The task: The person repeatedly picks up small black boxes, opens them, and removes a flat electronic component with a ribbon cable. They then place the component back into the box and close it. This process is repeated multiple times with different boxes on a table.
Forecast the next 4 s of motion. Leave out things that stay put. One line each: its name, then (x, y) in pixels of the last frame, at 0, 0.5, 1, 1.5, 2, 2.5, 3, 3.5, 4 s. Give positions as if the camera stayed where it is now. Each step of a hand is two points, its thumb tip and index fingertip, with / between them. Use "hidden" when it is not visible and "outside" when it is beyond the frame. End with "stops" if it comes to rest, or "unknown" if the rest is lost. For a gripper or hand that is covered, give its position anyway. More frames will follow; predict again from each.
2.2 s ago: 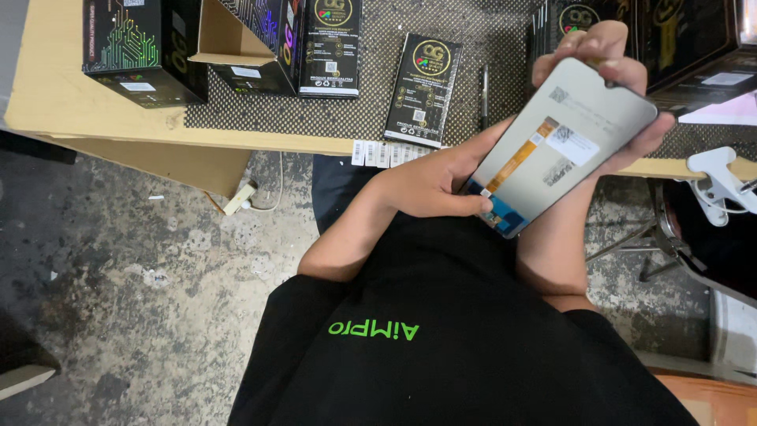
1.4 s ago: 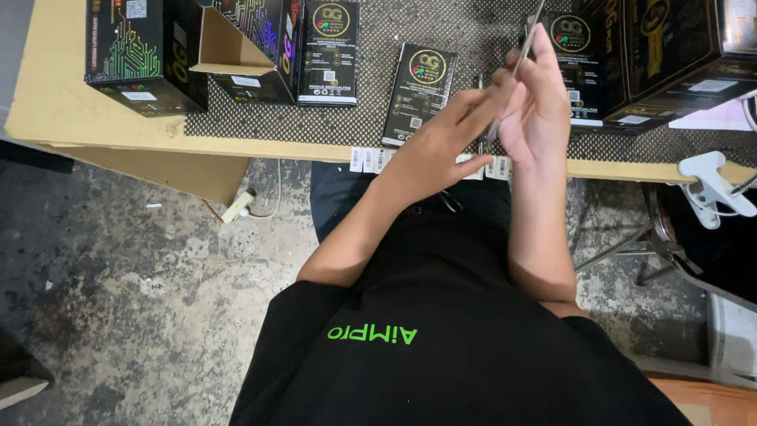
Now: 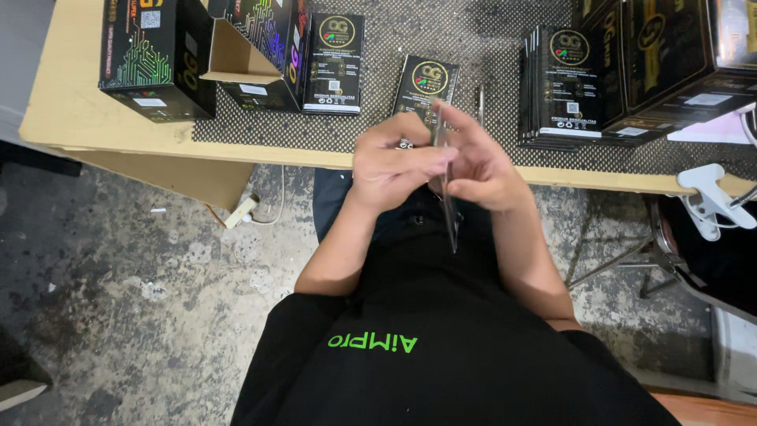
phone display panel with ribbon cable: (446, 178) (444, 180) (509, 118) (530, 100) (511, 72) (522, 61) (479, 37) (486, 58) (496, 90)
clear printed protective film: hidden hidden hidden hidden (511, 72) (522, 61) (445, 110) (492, 138) (491, 165)
left hand: (441, 171)/(448, 160) (438, 161)/(453, 146) (429, 136)/(475, 121) (463, 143)/(465, 136) (441, 122)/(441, 102) (465, 143)/(457, 110) (434, 113)/(418, 85) (424, 130)/(418, 92) (423, 142)/(410, 84)
right hand: (447, 191)/(440, 104) (440, 194)/(442, 103) (505, 116)/(520, 84) (603, 108)/(557, 48) (592, 74)/(594, 70) (622, 22)/(616, 26) (453, 171)/(457, 167) (597, 139)/(583, 140) (581, 153)/(572, 155)

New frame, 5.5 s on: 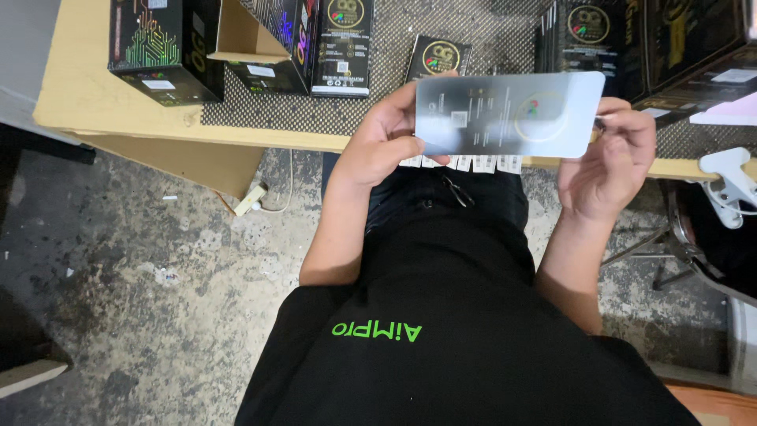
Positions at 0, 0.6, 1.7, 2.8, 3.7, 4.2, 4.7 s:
phone display panel with ribbon cable: (509, 115) (507, 136) (505, 147) (509, 154) (506, 160) (509, 139) (512, 146)
clear printed protective film: (509, 115) (507, 136) (507, 136) (520, 141) (519, 136) (516, 130) (519, 141)
left hand: (431, 146)/(452, 78) (420, 143)/(448, 100) (438, 122)/(458, 108) (443, 131)/(464, 118) (442, 128)/(462, 119) (438, 117)/(448, 128) (442, 123)/(465, 110)
right hand: (609, 140)/(610, 123) (583, 169)/(586, 160) (593, 131)/(593, 132) (621, 153)/(619, 148) (621, 139)/(618, 137) (613, 146)/(611, 141) (620, 152)/(616, 152)

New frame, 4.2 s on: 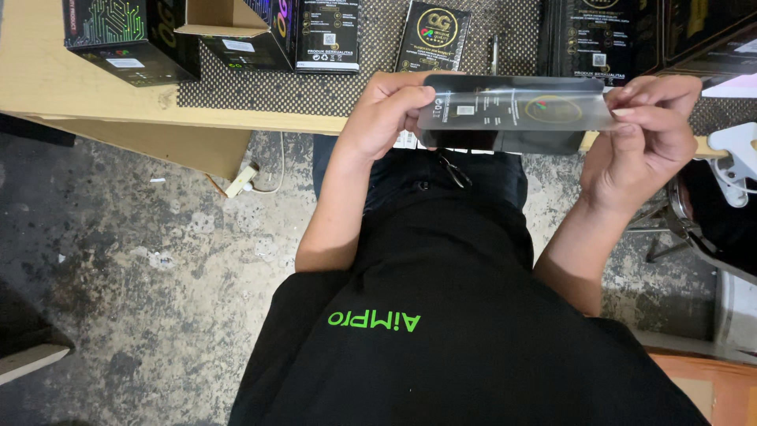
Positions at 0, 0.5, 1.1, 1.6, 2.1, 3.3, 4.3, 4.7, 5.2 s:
phone display panel with ribbon cable: (511, 116) (514, 124) (466, 6) (540, 40) (543, 49) (565, 59) (452, 118) (481, 99) (485, 36)
clear printed protective film: (518, 106) (521, 118) (466, 6) (540, 40) (543, 49) (565, 59) (452, 118) (481, 99) hidden
left hand: (434, 93)/(444, 105) (439, 99)/(463, 84) (405, 53)/(402, 19) (480, 111)/(472, 80) (480, 117)/(472, 89) (504, 137)/(501, 102) (418, 67)/(443, 40) (422, 71)/(412, 22) (458, 93)/(471, 68)
right hand: (624, 123)/(621, 117) (632, 130)/(626, 129) (632, 94)/(632, 102) (473, 183)/(486, 94) (638, 93)/(691, 39) (547, 96)/(545, 93) (466, 145)/(461, 149) (487, 128)/(484, 135) (460, 135)/(480, 90)

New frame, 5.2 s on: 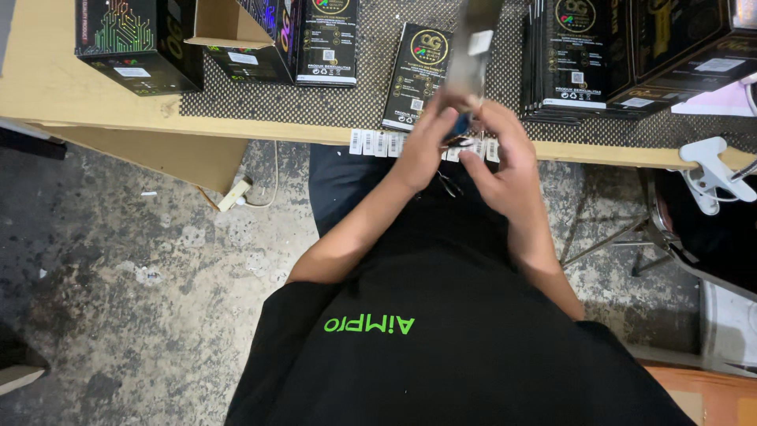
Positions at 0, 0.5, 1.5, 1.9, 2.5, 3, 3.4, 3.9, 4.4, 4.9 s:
phone display panel with ribbon cable: (473, 59) (422, 67) (442, 66) (464, 69) (487, 82) (479, 81) (484, 87) (450, 74) (427, 73) (451, 81)
black and clear pen: (481, 86) (481, 86) (481, 86) hidden hidden hidden hidden hidden (480, 83) (636, 103)
small white barcode sticker: (499, 152) (499, 152) (554, 158) (544, 136) (476, 94) (467, 90) (473, 91) (440, 72) (418, 67) (441, 80)
left hand: (449, 110)/(461, 88) (427, 135)/(428, 67) (431, 151)/(453, 80) (442, 154)/(465, 88) (450, 165)/(471, 101) (449, 167)/(464, 96) (448, 169)/(463, 99) (434, 154)/(449, 86) (425, 144)/(427, 74) (443, 154)/(448, 92)
right hand: (452, 147)/(470, 107) (534, 182)/(519, 159) (589, 202)/(554, 174) (552, 139)/(553, 132) (472, 84)/(487, 55) (476, 76)/(551, 19) (470, 76)/(577, 12) (514, 79)/(565, 24) (479, 110)/(480, 85) (568, 89)/(593, 87)

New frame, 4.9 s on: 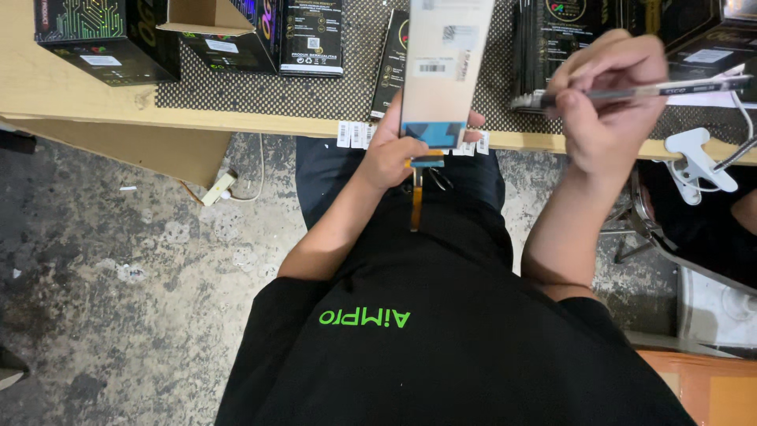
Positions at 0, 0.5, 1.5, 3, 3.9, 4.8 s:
phone display panel with ribbon cable: (444, 69) (476, 87) (478, 87) (438, 67) (403, 69) (552, 72)
black and clear pen: (633, 92) (579, 125) (569, 135) (614, 73) (486, 39) (486, 39)
small white barcode sticker: (433, 67) (462, 96) (464, 100) (430, 69) (398, 67) hidden
left hand: (435, 145)/(441, 80) (450, 166)/(470, 110) (450, 168)/(472, 117) (434, 151)/(437, 82) (414, 174)/(402, 74) (502, 137)/(503, 62)
right hand: (563, 77)/(589, 75) (488, 116)/(504, 111) (484, 115)/(504, 115) (536, 60)/(546, 83) (475, 165)/(468, 140) (531, 109)/(550, 75)

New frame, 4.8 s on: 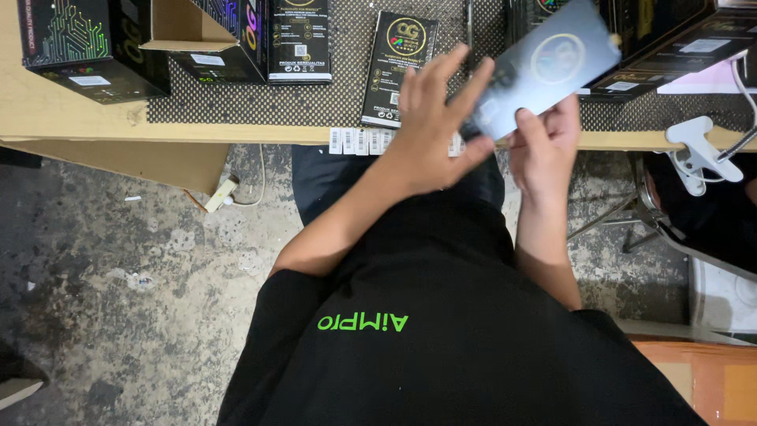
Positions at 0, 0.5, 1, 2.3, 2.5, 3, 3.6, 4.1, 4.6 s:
phone display panel with ribbon cable: (542, 71) (612, 68) (623, 72) (578, 93) (539, 111) (434, 81) hidden hidden hidden
clear printed protective film: (542, 71) (612, 68) (623, 72) (578, 93) (545, 109) hidden hidden hidden hidden
black OG packaging sleeve: (396, 66) (399, 66) (390, 85) (465, 163) (467, 160) (427, 113) (547, 46) (560, 30) (559, 30)
left hand: (492, 141)/(490, 65) (407, 109)/(412, 76) (430, 108)/(410, 30) (485, 180)/(490, 98) (488, 178)/(484, 95) (446, 152)/(393, 53) (499, 125)/(509, 57) (521, 113)/(531, 63) (361, 67)/(338, 32)
right hand: (521, 110)/(541, 74) (595, 102)/(631, 65) (599, 112)/(654, 67) (537, 138)/(586, 92) (531, 145)/(551, 109) (431, 210)/(428, 137) (553, 108)/(597, 59) (564, 97)/(580, 64) (569, 100)/(586, 62)

